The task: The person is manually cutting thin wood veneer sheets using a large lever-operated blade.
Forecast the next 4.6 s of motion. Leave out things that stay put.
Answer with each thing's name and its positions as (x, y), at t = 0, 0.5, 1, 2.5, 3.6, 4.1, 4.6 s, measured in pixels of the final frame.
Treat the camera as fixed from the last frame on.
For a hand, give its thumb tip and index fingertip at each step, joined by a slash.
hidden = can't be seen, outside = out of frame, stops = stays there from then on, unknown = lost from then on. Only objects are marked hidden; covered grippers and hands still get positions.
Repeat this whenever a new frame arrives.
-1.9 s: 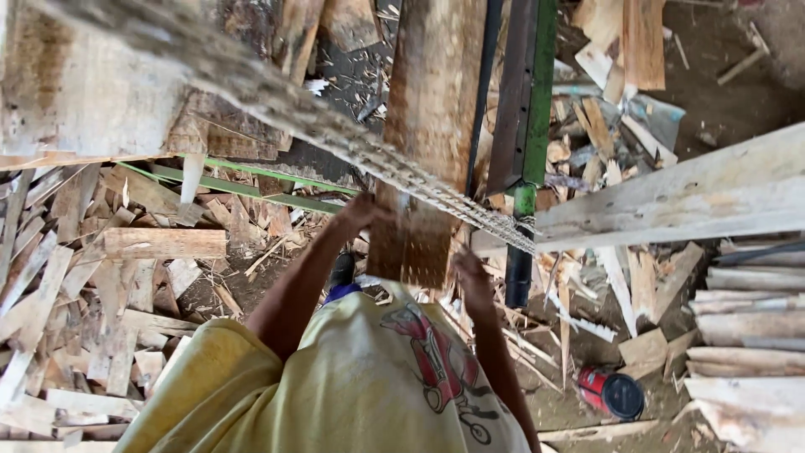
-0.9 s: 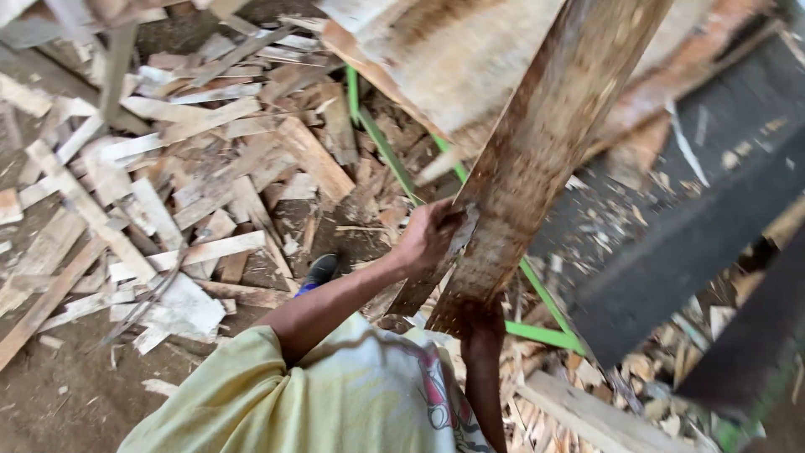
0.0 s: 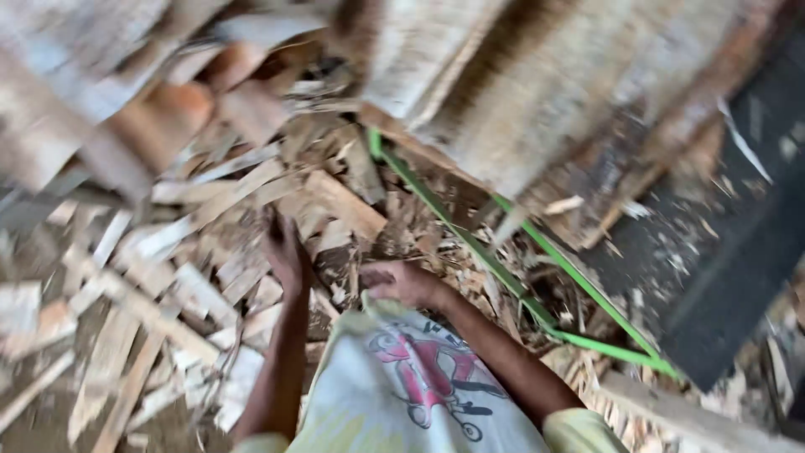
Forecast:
pale narrow veneer sheet: hidden (425, 35) (425, 35) (693, 20) (594, 162) (729, 255) (743, 260)
left hand: (288, 219)/(270, 207) (463, 218)/(459, 202) (500, 80)/(495, 74) (647, 65)/(646, 75) (481, 255)/(490, 251) (578, 298)/(579, 275) (602, 318)/(612, 296)
right hand: (371, 293)/(362, 270) (473, 299)/(470, 287) (521, 266)/(514, 249) (644, 190)/(614, 173) (559, 264)/(577, 266) (658, 323)/(659, 324) outside/(776, 452)

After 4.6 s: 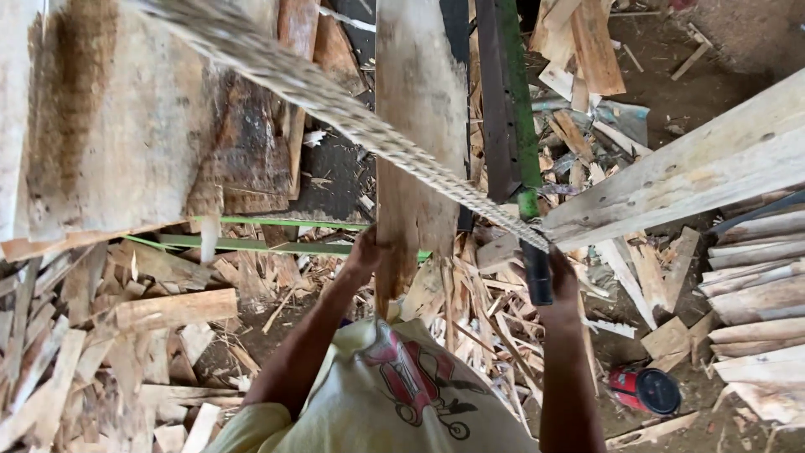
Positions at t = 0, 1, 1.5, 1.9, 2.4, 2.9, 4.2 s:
pale narrow veneer sheet: (418, 126) (443, 112) (443, 115) (441, 123) (439, 123) (414, 112) (292, 126)
green lever blade with black handle: (507, 101) (507, 104) (500, 111) (512, 111) (494, 130) (501, 121) (498, 139)
left hand: (394, 245)/(389, 222) (416, 209)/(409, 190) (420, 203)/(415, 186) (415, 206)/(402, 184) (411, 177)/(407, 170) (388, 144)/(405, 152) (373, 156)/(361, 161)
right hand: (562, 253)/(533, 239) (530, 272)/(531, 254) (518, 270)/(523, 241) (537, 257)/(539, 229) (496, 279)/(499, 271) (512, 267)/(516, 257) (506, 269)/(510, 261)

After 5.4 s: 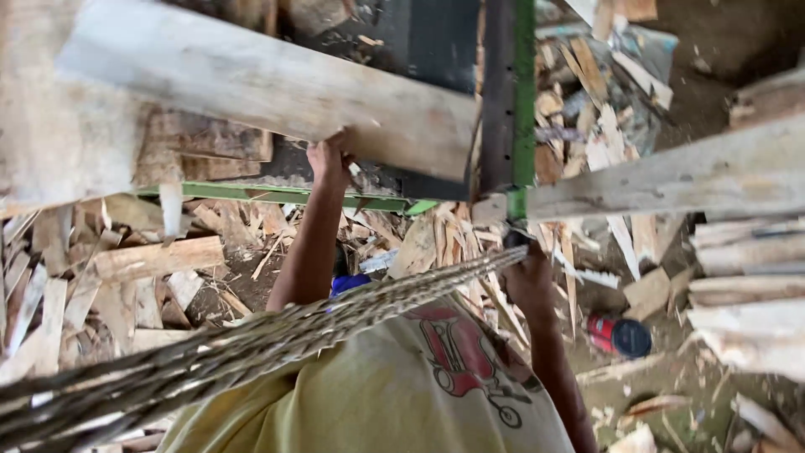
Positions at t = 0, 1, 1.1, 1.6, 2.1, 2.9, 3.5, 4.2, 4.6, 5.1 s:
pale narrow veneer sheet: (277, 88) (148, 168) (98, 179) outside hidden hidden hidden hidden hidden hidden
wide stained veneer sheet: (82, 145) (82, 145) (82, 145) (82, 145) (82, 145) (82, 145) (82, 145) (80, 14) (103, 20) outside
green lever blade with black handle: (507, 94) outside stops
left hand: (340, 128)/(333, 128) (214, 260)/(221, 251) (169, 270)/(175, 255) outside (143, 306)/(148, 291) (15, 213)/(10, 204) outside outside outside (35, 170)/(29, 158)
right hand: (505, 251)/(503, 245) (336, 254)/(331, 240) (295, 250)/(295, 235) outside (235, 281)/(238, 274) (248, 293)/(253, 287) (248, 275)/(257, 266) (296, 285)/(302, 275) (300, 269)/(304, 259) (128, 197)/(148, 181)

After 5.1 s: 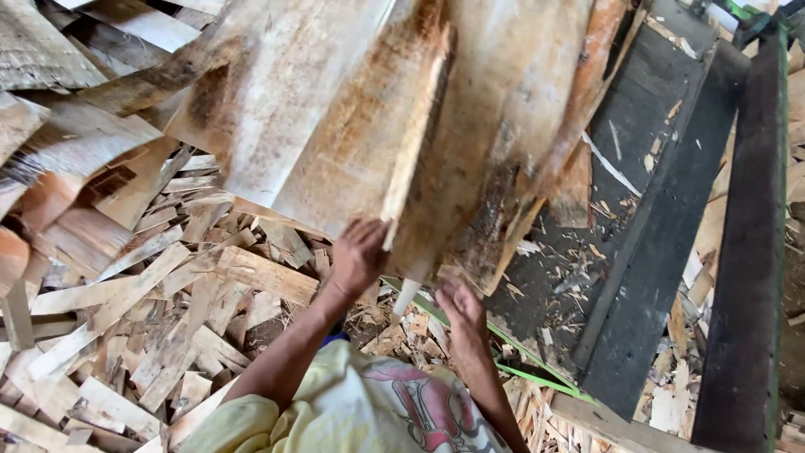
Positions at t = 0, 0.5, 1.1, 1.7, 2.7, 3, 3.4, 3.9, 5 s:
wide stained veneer sheet: (491, 126) (447, 141) (434, 161) (419, 168) (474, 151) (474, 160) (505, 160) (692, 234) (612, 212)
left hand: (381, 229)/(386, 220) (298, 187)/(298, 180) (347, 214)/(344, 205) (334, 193)/(337, 207) (433, 236)/(436, 224) (453, 228)/(454, 209) (458, 230)/(458, 201) (457, 230)/(458, 200) (478, 233)/(474, 198)
right hand: (440, 291)/(440, 275) (436, 250)/(454, 239) (395, 257)/(420, 221) (394, 251)/(400, 219) (513, 248)/(512, 230) (495, 263)/(491, 246) (553, 278)/(552, 269) (732, 347)/(750, 351) (579, 344)/(577, 339)

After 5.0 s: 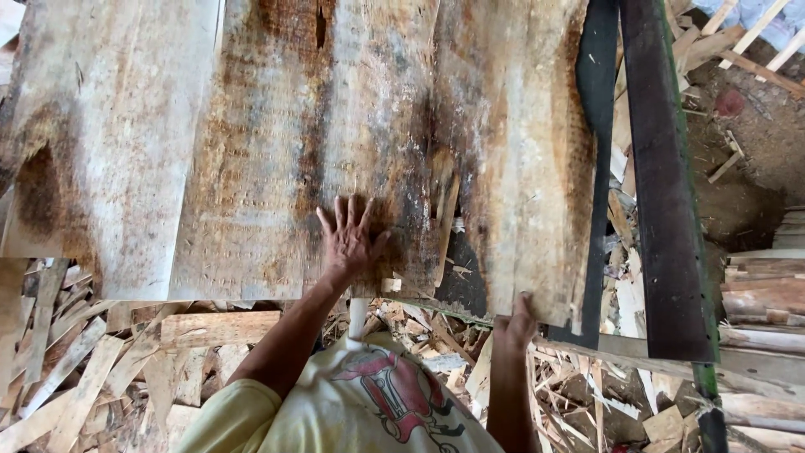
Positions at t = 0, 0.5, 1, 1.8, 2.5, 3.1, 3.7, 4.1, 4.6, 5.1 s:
wide stained veneer sheet: (516, 145) (499, 150) (489, 156) (484, 188) (501, 208) (513, 242) (532, 236) (520, 221) (515, 206) (546, 184)
green lever blade with black handle: (667, 182) (667, 182) (667, 182) (667, 182) (667, 182) (667, 182) (667, 182) (667, 182) (667, 182) (613, 180)
left hand: (388, 234)/(370, 198) (380, 234)/(363, 198) (377, 230)/(361, 195) (370, 226)/(352, 187) (388, 244)/(376, 210) (461, 341)/(464, 333) (511, 332)/(508, 318) (492, 367)/(502, 349) (494, 329)/(494, 316) (504, 286)/(494, 267)
right hand: (523, 295)/(521, 289) (485, 300)/(482, 291) (457, 298)/(459, 293) (422, 369)/(415, 359) (479, 401)/(472, 387) (492, 440)/(492, 428) outside/(526, 450) (530, 439)/(516, 432) (704, 409)/(652, 382) (688, 426)/(688, 372)

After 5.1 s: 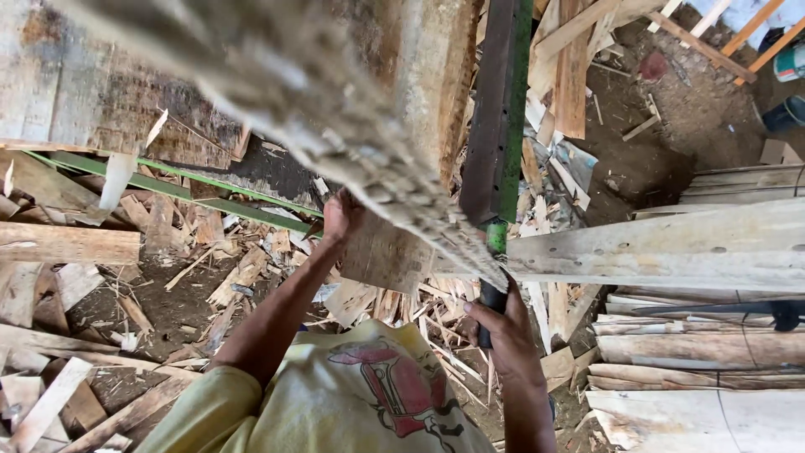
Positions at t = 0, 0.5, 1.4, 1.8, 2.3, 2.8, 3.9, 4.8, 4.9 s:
wide stained veneer sheet: (409, 94) (398, 75) (398, 80) (389, 88) (377, 97) (362, 116) (365, 134) (379, 85) (374, 87)
green lever blade with black handle: (498, 113) (508, 101) (497, 109) (461, 126) (486, 123) stops
left hand: (366, 200)/(359, 181) (349, 187)/(352, 180) (361, 160)/(364, 160) (362, 159)/(363, 154) (343, 195)/(346, 197) (335, 204)/(337, 201) (324, 231)/(327, 229) (363, 231)/(379, 244) (327, 225)/(343, 240)
right hand: (465, 306)/(488, 265) (469, 297)/(490, 262) (462, 285)/(487, 248) (411, 292)/(436, 277) (444, 287)/(461, 272) (410, 248)/(425, 240) (389, 263)/(388, 256) (330, 223)/(352, 229) (293, 217)/(306, 196)

